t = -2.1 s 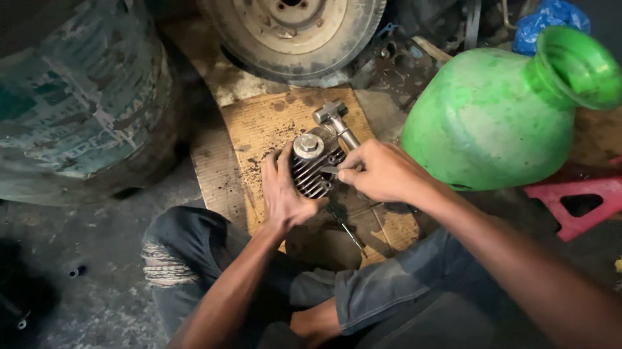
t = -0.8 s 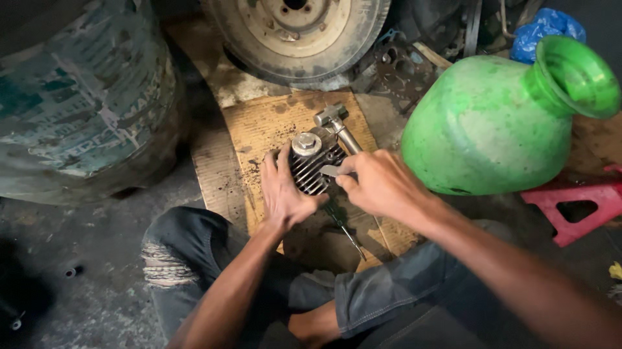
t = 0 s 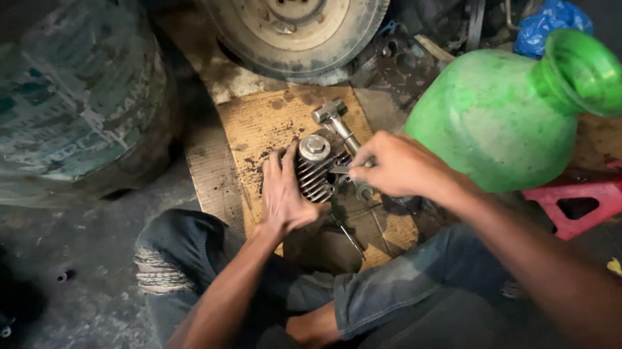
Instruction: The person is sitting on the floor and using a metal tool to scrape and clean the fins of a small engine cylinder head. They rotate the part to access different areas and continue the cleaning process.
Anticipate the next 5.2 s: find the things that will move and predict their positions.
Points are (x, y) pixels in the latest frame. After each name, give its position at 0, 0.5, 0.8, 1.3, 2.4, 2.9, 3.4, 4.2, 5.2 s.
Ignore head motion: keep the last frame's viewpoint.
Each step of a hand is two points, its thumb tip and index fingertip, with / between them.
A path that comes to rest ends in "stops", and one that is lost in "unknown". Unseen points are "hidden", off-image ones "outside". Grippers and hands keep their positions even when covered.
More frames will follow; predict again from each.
flat metal scraper blade: (344, 171) (338, 176) (338, 180) (339, 184) hidden hidden (343, 168) (334, 169) (329, 172)
left hand: (323, 204)/(290, 142) (323, 204)/(290, 142) (323, 205)/(292, 142) (327, 207)/(296, 144) (325, 205)/(293, 145) (326, 202)/(291, 142) (317, 206)/(285, 141) (307, 210)/(289, 139) (305, 204)/(285, 139)
right hand: (348, 180)/(351, 176) (354, 179)/(355, 174) (352, 186)/(350, 177) (350, 185)/(349, 177) (336, 184)/(335, 184) (342, 178)/(344, 179) (352, 175)/(347, 172) (339, 168)/(340, 164) (334, 177)/(334, 173)

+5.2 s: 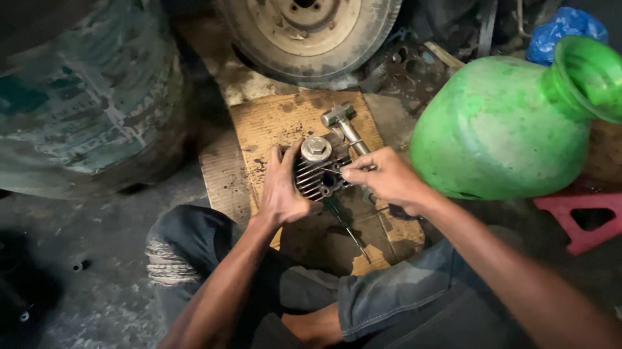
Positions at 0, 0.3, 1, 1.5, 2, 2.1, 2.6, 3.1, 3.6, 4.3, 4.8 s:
finned engine cylinder head: (321, 170) (321, 168) (335, 178) (327, 172) (331, 177) (331, 175) (329, 174) (323, 171) (319, 168) (314, 165) (321, 168)
left hand: (315, 203)/(298, 138) (310, 202)/(297, 138) (323, 212)/(319, 148) (319, 202)/(303, 142) (318, 208)/(309, 146) (322, 207)/(308, 145) (314, 203)/(305, 142) (316, 199)/(300, 142) (318, 199)/(294, 140) (314, 197)/(291, 139) (314, 192)/(303, 138)
right hand: (345, 176)/(344, 173) (343, 174)/(341, 173) (350, 189)/(351, 184) (359, 169)/(359, 168) (358, 174)/(361, 178) (356, 170)/(358, 172) (345, 168)/(354, 172) (352, 171)/(361, 179) (348, 180)/(347, 188) (343, 172)/(345, 171) (356, 186)/(353, 181)

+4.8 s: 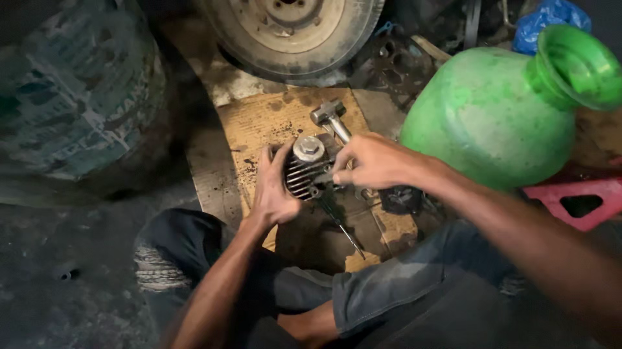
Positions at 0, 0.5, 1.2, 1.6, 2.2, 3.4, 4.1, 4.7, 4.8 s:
finned engine cylinder head: (309, 169) (311, 170) (313, 174) (321, 177) (328, 180) (319, 180) (319, 180) (318, 176) (318, 173)
flat metal scraper blade: (327, 177) (327, 171) (316, 178) (323, 181) (334, 181) hidden hidden (331, 182) (339, 160)
left hand: (303, 193)/(290, 140) (302, 196)/(292, 140) (302, 199)/(300, 141) (315, 203)/(310, 143) (315, 210)/(312, 145) (310, 206)/(303, 147) (313, 209)/(300, 145) (312, 199)/(299, 142) (309, 197)/(297, 141)
right hand: (344, 186)/(341, 181) (339, 180)/(338, 176) (324, 183)/(321, 177) (337, 180)/(337, 177) (342, 187)/(345, 184) (324, 176)/(333, 170) (326, 172)/(337, 171) (339, 174)/(339, 172) (334, 170)/(333, 165)

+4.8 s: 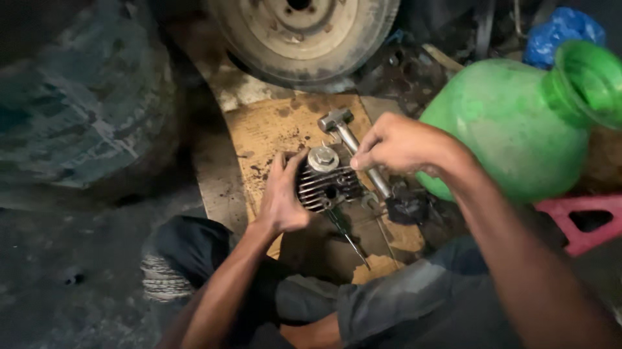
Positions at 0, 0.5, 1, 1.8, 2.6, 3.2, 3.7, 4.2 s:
flat metal scraper blade: (347, 169) (336, 166) (324, 163) (352, 156) (319, 131) hidden hidden (363, 217)
left hand: (316, 205)/(305, 148) (316, 205)/(304, 143) (311, 207)/(304, 143) (316, 207)/(304, 142) (311, 204)/(306, 145) (310, 208)/(304, 142) (313, 212)/(306, 145) (314, 217)/(302, 147)
right hand: (341, 178)/(341, 173) (335, 178)/(338, 168) (333, 121)/(322, 127) (374, 69)/(361, 81) (315, 128)/(320, 131) (283, 255)/(280, 231) (299, 262)/(299, 253) (352, 224)/(345, 214)

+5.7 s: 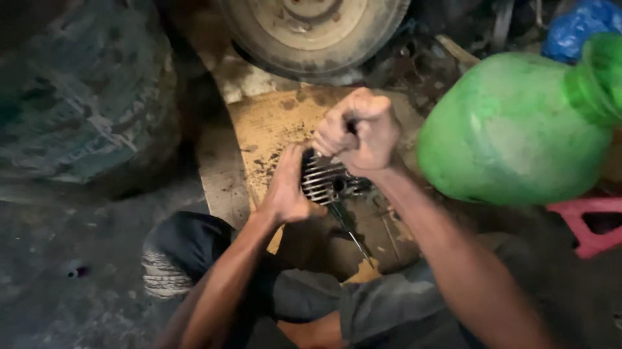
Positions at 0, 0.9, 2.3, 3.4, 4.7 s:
finned engine cylinder head: (328, 176) (323, 185) (321, 175) (316, 161) (315, 166)
flat metal scraper blade: (348, 129) hidden (357, 142) (371, 140) (347, 164)
left hand: (321, 210)/(307, 151) (325, 209)/(317, 157) (319, 208)/(309, 143) (319, 196)/(294, 136) (316, 199)/(290, 141)
right hand: (352, 129)/(347, 161) (328, 140)/(335, 164) (382, 119)/(367, 155) (441, 99)/(403, 127) (357, 173)/(351, 166)

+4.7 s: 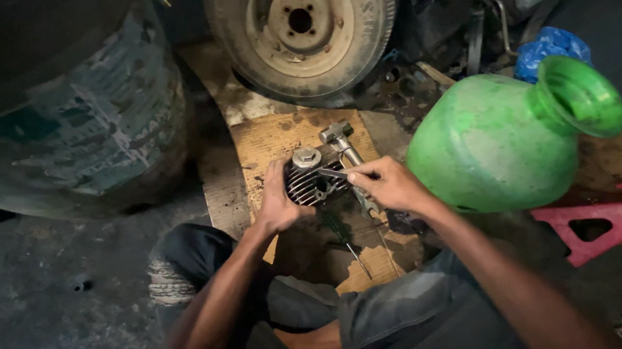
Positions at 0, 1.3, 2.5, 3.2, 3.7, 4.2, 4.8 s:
finned engine cylinder head: (313, 177) (320, 183) (326, 197) (330, 192) (333, 193) (335, 200) (340, 200)
flat metal scraper blade: (342, 174) (339, 181) (340, 191) (332, 192) (338, 192) (331, 194) (349, 189)
left hand: (314, 208)/(289, 155) (316, 217)/(302, 158) (329, 226)/(314, 165) (330, 229)/(317, 163) (332, 230)/(318, 161) (339, 234)/(325, 166) (332, 236)/(328, 172)
right hand: (351, 183)/(346, 177) (352, 187)/(350, 184) (341, 202)/(345, 197) (343, 192)/(345, 182) (349, 201)/(352, 193) (360, 202)/(362, 201) (376, 194)/(371, 191)

